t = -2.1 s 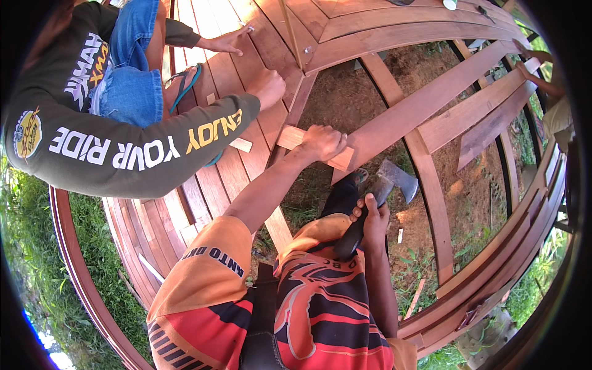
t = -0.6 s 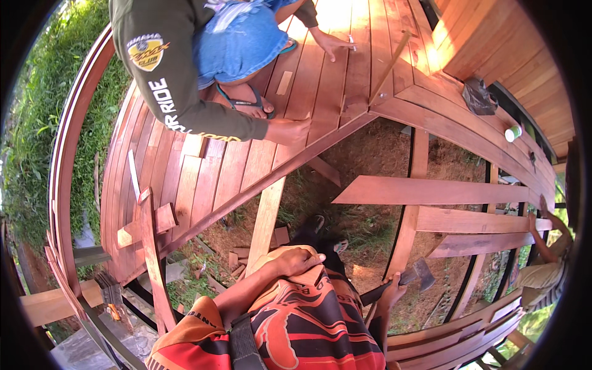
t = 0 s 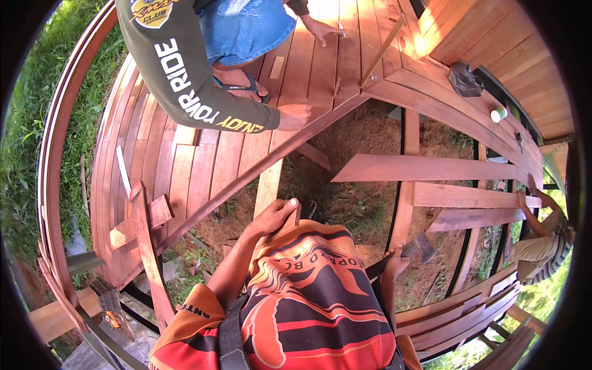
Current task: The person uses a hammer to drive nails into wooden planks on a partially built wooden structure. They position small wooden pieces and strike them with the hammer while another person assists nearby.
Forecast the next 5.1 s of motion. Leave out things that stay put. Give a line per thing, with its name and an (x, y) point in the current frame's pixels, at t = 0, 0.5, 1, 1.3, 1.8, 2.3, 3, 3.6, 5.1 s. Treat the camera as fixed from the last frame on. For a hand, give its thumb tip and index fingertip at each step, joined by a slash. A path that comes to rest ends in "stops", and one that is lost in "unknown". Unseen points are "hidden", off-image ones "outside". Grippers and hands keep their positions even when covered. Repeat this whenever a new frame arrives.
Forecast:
axe with dark handle (used as a hammer): (403, 255) (401, 251) (407, 247) (410, 247) (406, 251) (410, 251) (429, 188) (419, 93) (428, 85)
short rectangular wooden block: (292, 220) (304, 251) (302, 248) (300, 251) (283, 256) (253, 251) (192, 179) stops
long reddish plank with an angled end: (438, 168) (438, 168) (438, 168) (438, 168) (438, 168) (438, 168) (438, 168) (438, 168) (428, 139)
left hand: (295, 198)/(292, 221) (317, 232)/(310, 241) (316, 228)/(310, 238) (314, 232)/(305, 242) (294, 239)/(291, 248) (277, 230)/(271, 236) (251, 183)/(249, 188) (338, 195)/(341, 201) (341, 119)/(345, 124)
right hand: (400, 244)/(400, 246) (397, 243)/(396, 245) (399, 241)/(398, 242) (401, 240)/(398, 243) (405, 240)/(400, 247) (404, 240)/(402, 244) (416, 195)/(422, 195) (415, 96)/(421, 90) (465, 161)/(460, 162)

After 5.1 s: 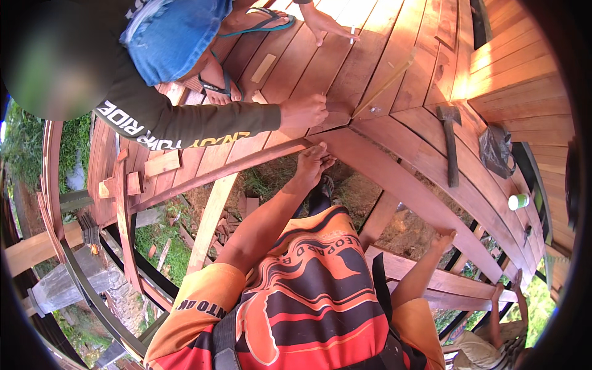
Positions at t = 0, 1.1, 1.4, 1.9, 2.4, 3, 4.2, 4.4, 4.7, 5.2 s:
long reddish plank with an angled end: (421, 199) (427, 195) (427, 196) (457, 225) (467, 216) (432, 194) (426, 188) (430, 190) (427, 188) (405, 187)
left hand: (324, 143)/(327, 149) (326, 146)/(330, 149) (324, 145)/(328, 147) (299, 133)/(305, 134) (300, 136)/(306, 135) (321, 143)/(324, 147) (330, 145)/(334, 151) (330, 146)/(335, 154) (335, 146)/(339, 154) (338, 142)/(339, 151)
right hand: (457, 232)/(453, 229) (460, 227)/(455, 226) (459, 229)/(455, 228) (449, 225)/(449, 226) (454, 221)/(453, 223) (458, 225)/(455, 224) (464, 231)/(462, 225) (465, 230)/(462, 226) (468, 231)/(466, 233) (344, 151)/(342, 129)

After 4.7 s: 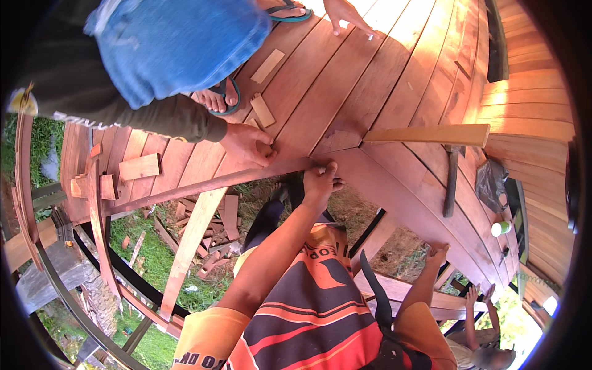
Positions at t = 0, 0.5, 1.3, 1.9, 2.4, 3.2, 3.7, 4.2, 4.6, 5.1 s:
long reddish plank with an angled end: (422, 213) (420, 222) (435, 227) (436, 231) (430, 250) stops
left hand: (335, 162)/(338, 170) (337, 156)/(336, 164) (328, 161)/(326, 167) (325, 158)/(324, 157) (308, 189)/(303, 183) (241, 208)/(241, 203) (240, 207)/(237, 204) (238, 207)/(236, 202) stops
right hand: (450, 249)/(447, 249) (345, 169)/(347, 146) (385, 217)/(397, 198) (384, 216)/(399, 198) (369, 232)/(393, 222) (310, 288)/(343, 293) (316, 290)/(342, 293) (319, 291)/(341, 292) (319, 291)/(342, 292) (352, 277)/(374, 278)

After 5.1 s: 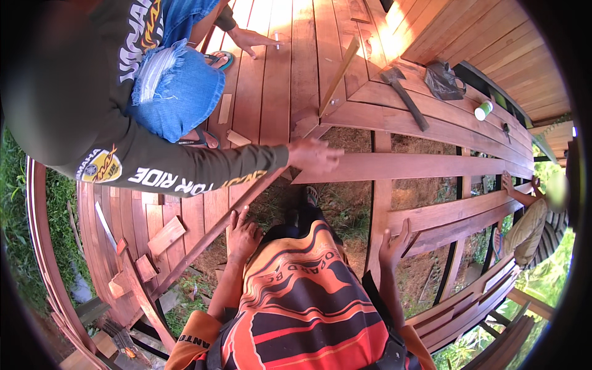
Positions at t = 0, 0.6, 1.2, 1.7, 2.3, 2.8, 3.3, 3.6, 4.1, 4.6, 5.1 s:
left hand: (260, 229)/(256, 226) (258, 237)/(255, 229) (275, 241)/(270, 236) (273, 241)/(267, 236) (233, 252)/(216, 256) (210, 260)/(217, 269) (210, 256)/(219, 268) (210, 256)/(219, 267) (211, 256)/(219, 268) (212, 257)/(221, 269) (210, 263)/(216, 267)
right hand: (387, 231)/(406, 220) (388, 202)/(402, 187) (353, 132)/(345, 134) (356, 116)/(349, 115) (359, 136)/(352, 134) (350, 175)/(362, 154) (348, 174)/(360, 154) (349, 174)/(360, 153) (352, 173)/(363, 154) (356, 167)/(365, 149) (356, 194)/(351, 182)

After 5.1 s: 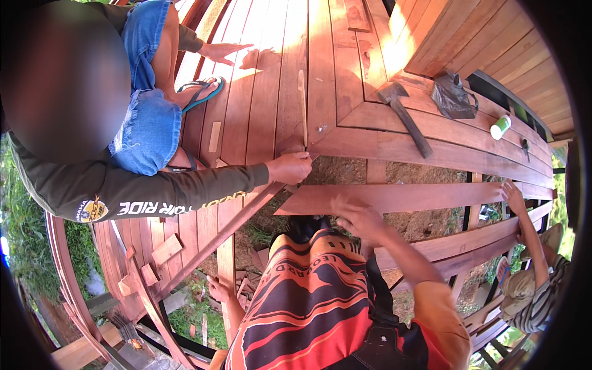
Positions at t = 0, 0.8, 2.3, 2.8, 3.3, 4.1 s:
axe with dark handle (used as a hammer): (404, 117) (403, 111) (373, 298) (356, 311) (346, 325) (373, 299)
long reddish plank with an angled end: (421, 196) (421, 196) (422, 223) (413, 243) (416, 247) (419, 255)
left hand: (207, 275)/(214, 278) (238, 274)/(233, 271) (306, 247)/(296, 232) (308, 278)/(300, 264) (303, 287)/(299, 275) (140, 258)/(139, 258)
right hand: (342, 225)/(340, 211) (405, 131)/(413, 114) (354, 303)/(365, 299) (334, 320)/(347, 314) (322, 328)/(333, 327) (367, 293)/(367, 294)

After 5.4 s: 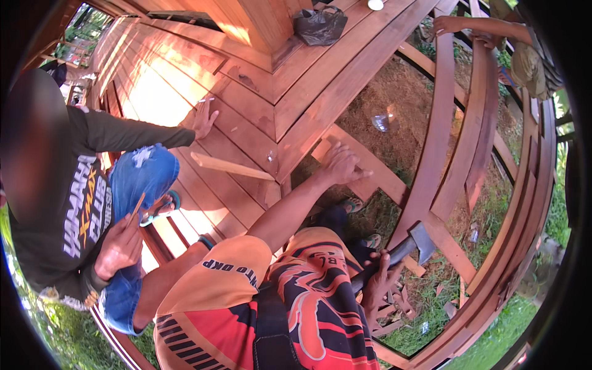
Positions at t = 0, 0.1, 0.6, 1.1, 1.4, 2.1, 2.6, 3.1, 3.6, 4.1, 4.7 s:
axe with dark handle (used as a hammer): (400, 252) (387, 246) (378, 213) (372, 208) (417, 245) (384, 244) (383, 220) (368, 223) (386, 194) (376, 224) (368, 209)
short rectangular wooden block: (345, 170) (345, 160) (347, 156) (349, 156) (349, 158) (337, 196) (337, 220) (329, 221) (309, 199) stops
left hand: (368, 175)/(350, 167) (370, 164)/(353, 155) (371, 157)/(362, 153) (369, 153)/(366, 153) (369, 154)/(363, 152) (362, 198)/(345, 195) (357, 212)/(347, 214) (320, 201)/(329, 195) (305, 184)/(314, 181) (303, 178)/(311, 176) (304, 177)/(312, 174)
right hand: (390, 256)/(397, 251) (377, 247)/(382, 244) (364, 214)/(369, 216) (356, 214)/(366, 211) (406, 232)/(410, 232) (375, 241)/(383, 238) (366, 241)/(377, 231) (356, 241)/(365, 225) (389, 211)/(384, 192) (384, 228)/(373, 210) (374, 218)/(370, 195)

